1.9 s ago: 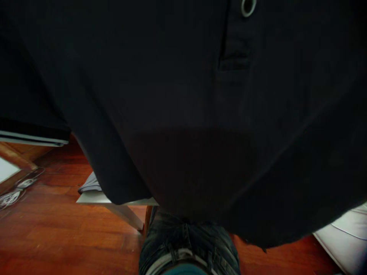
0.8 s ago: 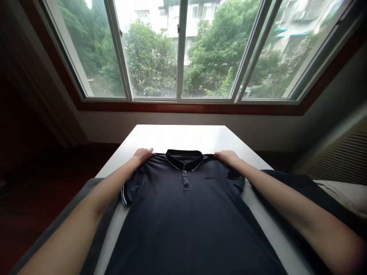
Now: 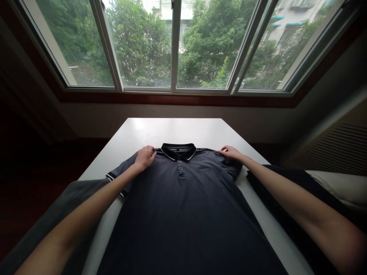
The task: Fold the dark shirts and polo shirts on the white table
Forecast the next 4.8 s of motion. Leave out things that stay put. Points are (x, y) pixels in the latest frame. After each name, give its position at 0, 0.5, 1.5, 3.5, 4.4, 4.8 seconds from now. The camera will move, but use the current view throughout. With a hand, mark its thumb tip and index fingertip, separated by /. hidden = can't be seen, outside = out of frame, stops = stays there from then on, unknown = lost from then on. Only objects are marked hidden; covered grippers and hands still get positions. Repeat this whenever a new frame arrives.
dark navy polo shirt with white trim: (183, 208) (185, 211) (182, 217) (184, 216) (181, 200) (181, 194)
left hand: (156, 152)/(155, 151) (168, 163)/(165, 155) unknown
right hand: (219, 151)/(221, 152) (227, 154)/(233, 158) (248, 161)/(244, 157) unknown

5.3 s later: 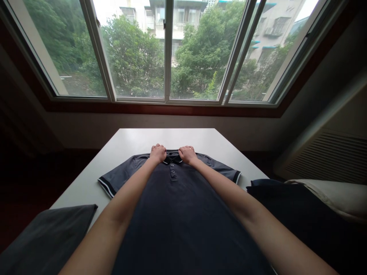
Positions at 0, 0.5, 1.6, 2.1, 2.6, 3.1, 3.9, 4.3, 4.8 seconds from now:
dark navy polo shirt with white trim: (175, 211) (174, 209) (173, 216) (172, 225) (171, 226) (173, 220) (173, 227) (172, 229) (172, 231)
left hand: (165, 152)/(166, 153) (166, 155)/(165, 151) (132, 167)/(131, 162) (112, 184)/(105, 179) (112, 182)/(101, 180) (108, 177)/(97, 173) (127, 181)/(133, 160) (118, 184)/(123, 171) (118, 186)/(124, 174)
right hand: (180, 152)/(179, 153) (177, 155)/(176, 150) (203, 164)/(200, 157) (195, 183)/(192, 175) (193, 186)/(190, 180) stops

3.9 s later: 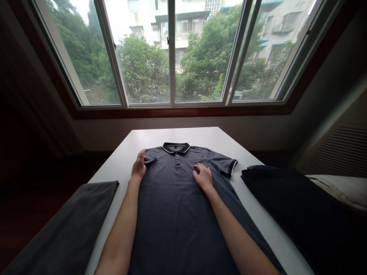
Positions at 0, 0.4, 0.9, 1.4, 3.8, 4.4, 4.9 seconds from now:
dark navy polo shirt with white trim: (179, 202) (179, 205) (179, 207) (179, 211) (174, 192) (175, 195) (176, 197)
left hand: (141, 166)/(146, 150) (135, 169)/(138, 159) (135, 170)/(139, 161) (133, 169)/(136, 162) (134, 171)/(138, 163) (138, 173)/(144, 165) (143, 171)/(147, 166)

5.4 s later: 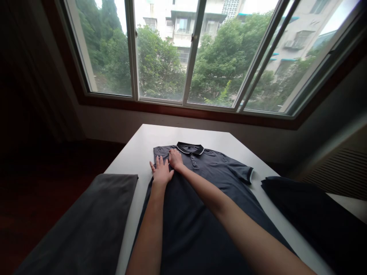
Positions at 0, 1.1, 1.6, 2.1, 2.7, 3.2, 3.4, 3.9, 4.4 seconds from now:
dark navy polo shirt with white trim: (194, 203) hidden (193, 206) (196, 206) (196, 207) (194, 209) (194, 208) (196, 210) (197, 210)
left hand: (172, 170)/(166, 160) (176, 170)/(175, 164) (176, 170)/(175, 164) unknown

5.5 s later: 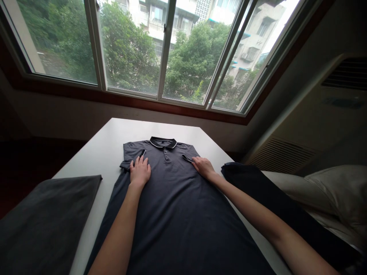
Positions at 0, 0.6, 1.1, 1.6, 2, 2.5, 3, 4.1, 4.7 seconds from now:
dark navy polo shirt with white trim: (170, 200) (170, 200) (169, 199) (170, 199) (169, 198) (167, 199) (164, 190) stops
left hand: (148, 164)/(147, 159) (148, 164)/(148, 158) (148, 164)/(148, 159) (148, 164)/(147, 159) (146, 164)/(147, 158) (120, 167)/(121, 162) (125, 167)/(124, 161) (121, 168)/(124, 159) (132, 165)/(134, 161)
right hand: (193, 163)/(192, 161) (185, 160)/(185, 160) (185, 157)/(185, 158) (189, 157)/(188, 154) (187, 156)/(188, 151) (169, 150)/(167, 147) (122, 144)/(126, 146) (141, 150)/(143, 150) (141, 146)/(142, 145)

